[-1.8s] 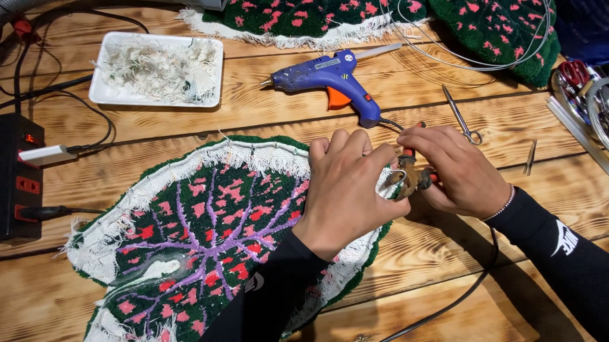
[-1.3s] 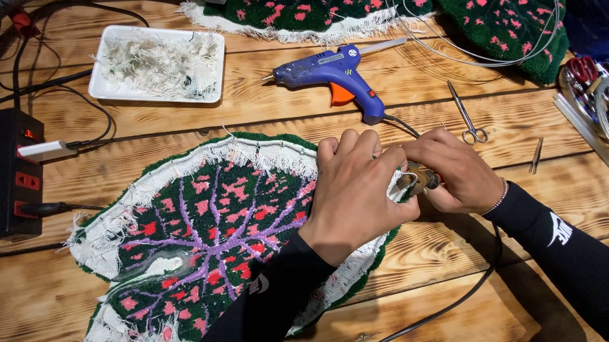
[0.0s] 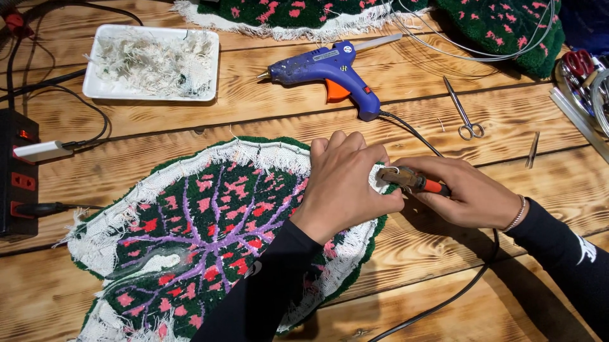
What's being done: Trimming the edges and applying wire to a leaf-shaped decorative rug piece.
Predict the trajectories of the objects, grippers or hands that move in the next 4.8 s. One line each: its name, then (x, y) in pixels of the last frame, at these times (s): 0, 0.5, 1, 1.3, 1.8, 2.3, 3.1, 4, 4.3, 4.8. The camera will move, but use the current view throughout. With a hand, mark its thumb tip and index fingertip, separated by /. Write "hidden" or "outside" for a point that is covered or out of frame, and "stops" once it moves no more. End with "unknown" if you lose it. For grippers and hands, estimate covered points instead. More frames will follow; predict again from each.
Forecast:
leaf-shaped rug with purple veins: (221, 243) (220, 243) (222, 244) (221, 244) (221, 242) (222, 242) (229, 239) (230, 244) (229, 237) (258, 240)
pliers with red and black handles: (411, 180) (406, 177) (409, 177) (411, 178) (415, 170) (453, 163) (416, 147) (423, 189) (424, 177) (409, 150)
left hand: (399, 199)/(386, 163) (393, 195)/(379, 166) (395, 197)/(383, 166) (393, 198)/(381, 168) (400, 201)/(379, 164) (400, 202)/(362, 164) (392, 208)/(373, 170) (376, 179)/(366, 165) (365, 148)/(347, 145) (368, 127)/(347, 131)
right hand: (422, 196)/(399, 162) (403, 192)/(401, 176) (417, 192)/(411, 178) (427, 194)/(413, 166) (438, 172)/(415, 134) (461, 184)/(446, 179) (405, 183)/(398, 170) (433, 205)/(414, 219) (431, 193)/(407, 205) (413, 161)/(404, 181)

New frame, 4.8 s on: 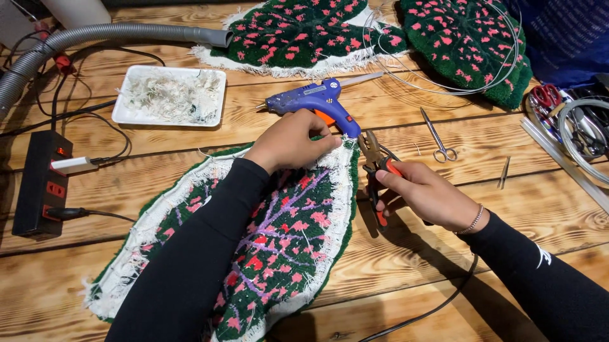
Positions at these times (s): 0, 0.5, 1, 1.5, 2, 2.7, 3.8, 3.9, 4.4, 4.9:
leaf-shaped rug with purple veins: (243, 242) (239, 240) (242, 234) (242, 229) (245, 227) (248, 227) (252, 228) (251, 228) (247, 228) (247, 231)
pliers with red and black handles: (377, 163) (373, 153) (373, 150) (352, 161) (341, 161) (358, 157) (385, 146) (387, 144) (370, 162) (356, 157)
left hand: (339, 144)/(324, 148) (335, 141)/(320, 143) (330, 134)/(317, 136) (329, 132)/(320, 135) (329, 134)/(319, 135) (335, 129)/(320, 144) (335, 138)/(325, 150) (334, 137)/(325, 148) (330, 143)/(337, 139) (331, 149)/(329, 148)
right hand: (379, 172)/(375, 192) (377, 165)/(371, 183) (376, 161)/(371, 178) (365, 168)/(346, 184) (343, 171)/(324, 176) (365, 166)/(352, 185) (392, 159)/(404, 165) (389, 157)/(395, 168) (372, 175)/(376, 181) (358, 173)/(374, 179)

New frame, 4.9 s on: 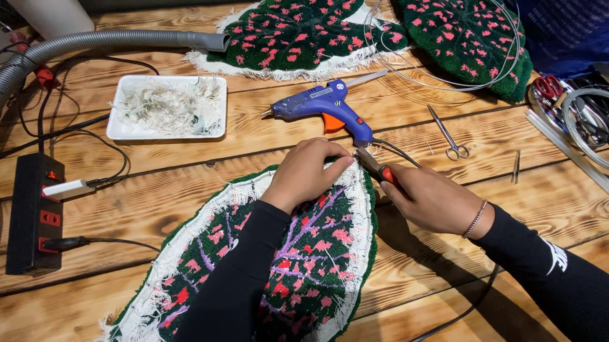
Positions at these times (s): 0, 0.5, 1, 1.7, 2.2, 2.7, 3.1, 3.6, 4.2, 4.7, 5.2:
pliers with red and black handles: (376, 168) (365, 165) (367, 166) (360, 164) (357, 163) (355, 159) (356, 160) (360, 158) (368, 158) stops
left hand: (350, 161)/(346, 160) (348, 159)/(340, 158) (345, 157)/(337, 155) (342, 154)/(333, 153) (338, 151)/(330, 152) (337, 151)/(329, 151) (338, 151)/(330, 151) (337, 150)/(331, 150) (337, 147)/(331, 146) stops
right hand: (380, 185)/(395, 190) (369, 183)/(387, 191) (371, 190)/(377, 190) (351, 176)/(376, 198) (347, 173)/(370, 196) (349, 171)/(370, 190) (354, 177)/(384, 194) (359, 176)/(385, 193) (367, 175)/(388, 183) (371, 170)/(384, 198) (373, 174)/(381, 197)

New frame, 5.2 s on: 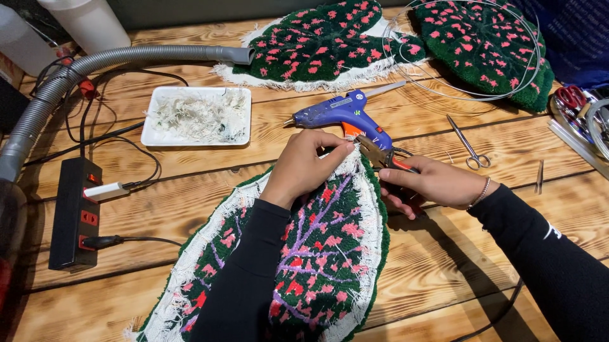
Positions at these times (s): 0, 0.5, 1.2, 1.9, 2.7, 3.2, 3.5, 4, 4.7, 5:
leaf-shaped rug with purple veins: (281, 251) (277, 252) (265, 260) (256, 264) (276, 275) (290, 278) stops
pliers with red and black handles: (381, 158) (379, 153) (287, 86) (233, 74) (415, 196) (418, 219) (418, 219) (418, 219) (418, 219) (412, 213)
left hand: (351, 148)/(347, 146) (347, 147)/(340, 150) (342, 158)/(330, 158) (344, 155)/(333, 155) (355, 158)/(341, 170) (363, 172)/(362, 173) (363, 174)/(362, 173) (368, 172)/(355, 186) (365, 181)/(359, 187) (369, 200)/(368, 193)
right hand: (384, 173)/(392, 197) (389, 166)/(410, 158) (294, 106)/(312, 115) (260, 79)/(261, 59) (418, 200)/(424, 192) (382, 174)/(374, 174) (379, 173)/(380, 180) (382, 176)/(379, 180) (406, 166)/(393, 167) (395, 236)/(403, 199)

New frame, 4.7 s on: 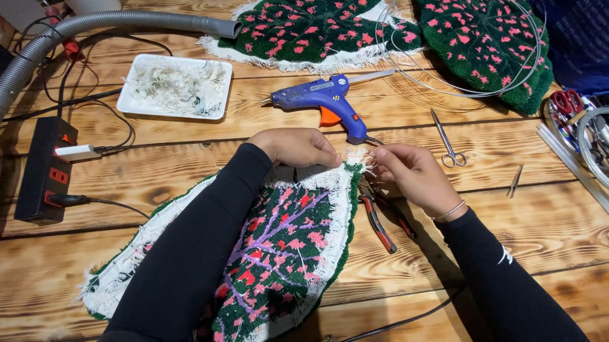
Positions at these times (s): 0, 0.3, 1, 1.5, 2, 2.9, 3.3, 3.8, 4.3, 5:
leaf-shaped rug with purple veins: (236, 253) (238, 251) (235, 257) (233, 255) (223, 255) (231, 268) stops
pliers with red and black handles: (372, 199) (371, 198) (474, 184) (469, 184) stops
left hand: (339, 165)/(335, 171) (341, 184)/(343, 178) (363, 159)/(358, 165) (352, 183)/(346, 182) (349, 193)/(346, 190) (316, 142)/(309, 147) (264, 133)/(263, 139) (223, 136)/(226, 141) (170, 169)/(175, 168) (66, 60)/(77, 48)
right hand: (380, 154)/(369, 154) (360, 221)/(374, 187) (471, 194)/(484, 188) (421, 150)/(427, 150) (400, 140)/(405, 141) (392, 120)/(396, 121) (374, 165)/(376, 161) (357, 164)/(359, 158) (241, 132)/(248, 132) (169, 152)/(162, 166)

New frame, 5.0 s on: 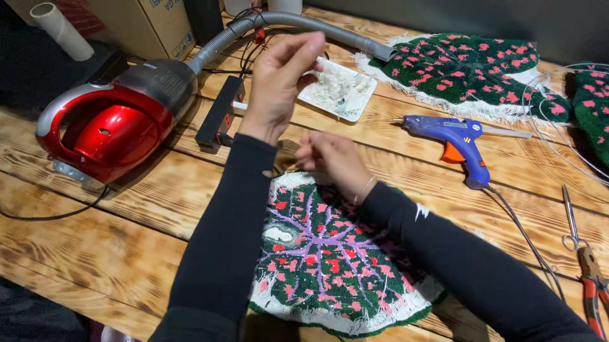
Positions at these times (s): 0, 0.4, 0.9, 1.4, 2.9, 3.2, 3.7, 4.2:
leaf-shaped rug with purple veins: (328, 252) (328, 252) (312, 253) (388, 244) (415, 249) stops
left hand: (314, 47)/(319, 41) (348, 23)/(373, 21) (259, 142)/(255, 145) (297, 174)/(299, 179) (320, 164)/(319, 161) (317, 160)/(318, 155) (308, 146)/(310, 141) (313, 157)/(313, 148)
right hand: (316, 135)/(303, 144) (313, 177)/(269, 192) (342, 187)/(346, 179) (430, 193)/(424, 197) (510, 221)/(512, 216) (521, 222)/(518, 218) (528, 232)/(526, 227) (510, 233)/(506, 225)

